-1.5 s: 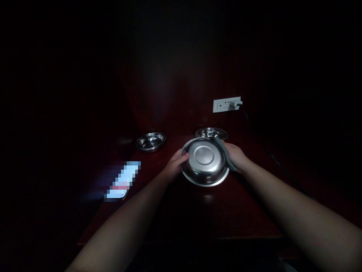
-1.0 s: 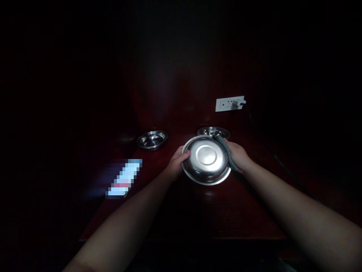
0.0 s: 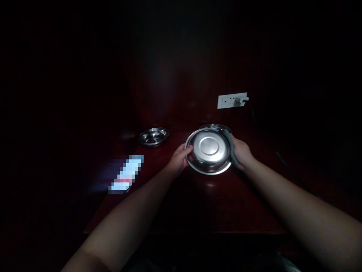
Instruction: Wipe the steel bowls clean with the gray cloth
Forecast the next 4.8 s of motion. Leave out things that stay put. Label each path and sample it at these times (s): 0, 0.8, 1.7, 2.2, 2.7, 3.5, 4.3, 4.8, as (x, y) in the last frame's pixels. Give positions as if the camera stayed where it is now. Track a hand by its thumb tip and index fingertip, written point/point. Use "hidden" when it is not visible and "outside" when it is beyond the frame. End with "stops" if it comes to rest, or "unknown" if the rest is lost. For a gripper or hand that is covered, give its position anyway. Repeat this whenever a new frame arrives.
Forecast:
right hand: (227, 133)/(222, 139) (224, 135)/(217, 141) (223, 134)/(218, 142) (227, 132)/(221, 139) (224, 135)/(219, 143) (225, 134)/(220, 140) (224, 136)/(219, 143) (220, 137)/(217, 146)

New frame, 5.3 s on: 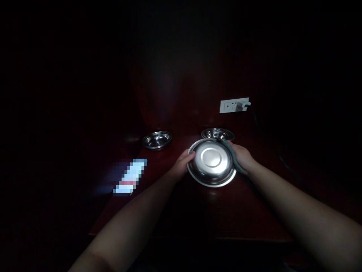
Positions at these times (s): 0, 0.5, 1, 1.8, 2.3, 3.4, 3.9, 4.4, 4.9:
steel bowl: (212, 161) (211, 153) (211, 157) (211, 164) (211, 165) (211, 165) (211, 166) (210, 158) (210, 152)
left hand: (195, 152)/(197, 151) (195, 153)/(197, 153) (195, 150)/(197, 149) (196, 152)/(198, 154) (196, 153)/(198, 155) (195, 151)/(199, 151) (195, 151)/(199, 151) (187, 145)/(194, 146) (191, 150)/(199, 149)

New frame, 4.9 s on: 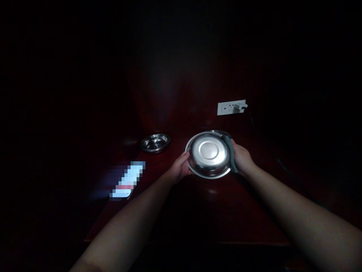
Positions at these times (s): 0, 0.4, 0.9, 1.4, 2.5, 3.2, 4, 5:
steel bowl: (209, 154) (208, 156) (208, 164) (211, 162) (208, 153) (210, 156) stops
right hand: (228, 138)/(222, 146) (227, 139)/(221, 147) (221, 143)/(216, 150) (224, 140)/(221, 146) (228, 139)/(222, 147) (226, 141)/(221, 148) stops

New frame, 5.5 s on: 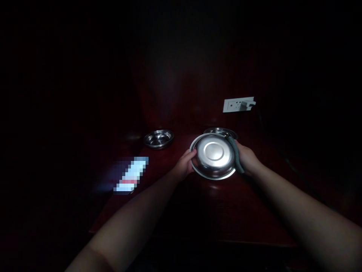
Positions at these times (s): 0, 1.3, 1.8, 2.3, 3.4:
steel bowl: (214, 156) (214, 157) (215, 152) (212, 154) (214, 169)
gray cloth: (236, 154) (236, 156) (238, 153) (233, 156) (239, 170)
left hand: (196, 150)/(200, 148) (196, 150)/(199, 149) (195, 150)/(201, 151) (198, 154)/(199, 152) (202, 160)/(201, 158)
right hand: (231, 140)/(224, 146) (229, 140)/(224, 148) (234, 138)/(227, 144) (233, 143)/(224, 150) (240, 153)/(229, 161)

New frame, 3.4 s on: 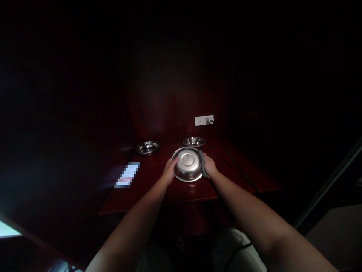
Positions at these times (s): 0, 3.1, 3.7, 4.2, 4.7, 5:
left hand: (178, 158)/(179, 158) (176, 163)/(178, 164) (177, 164)/(178, 165) (179, 164)/(178, 163) (177, 164)/(176, 165) (175, 163)/(174, 164)
right hand: (202, 152)/(198, 158) (205, 157)/(200, 160) (204, 156)/(197, 158) (206, 157)/(201, 159) (203, 161)/(201, 162) (201, 159)/(201, 163)

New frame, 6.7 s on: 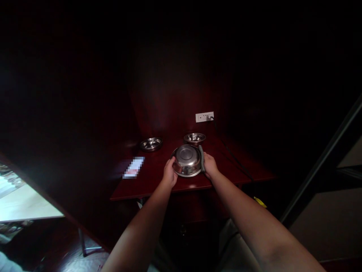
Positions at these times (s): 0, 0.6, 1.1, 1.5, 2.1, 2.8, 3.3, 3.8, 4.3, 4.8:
left hand: (175, 157)/(176, 158) (183, 167)/(182, 162) (182, 166)/(181, 162) (182, 166)/(180, 162) (180, 165)/(179, 160) stops

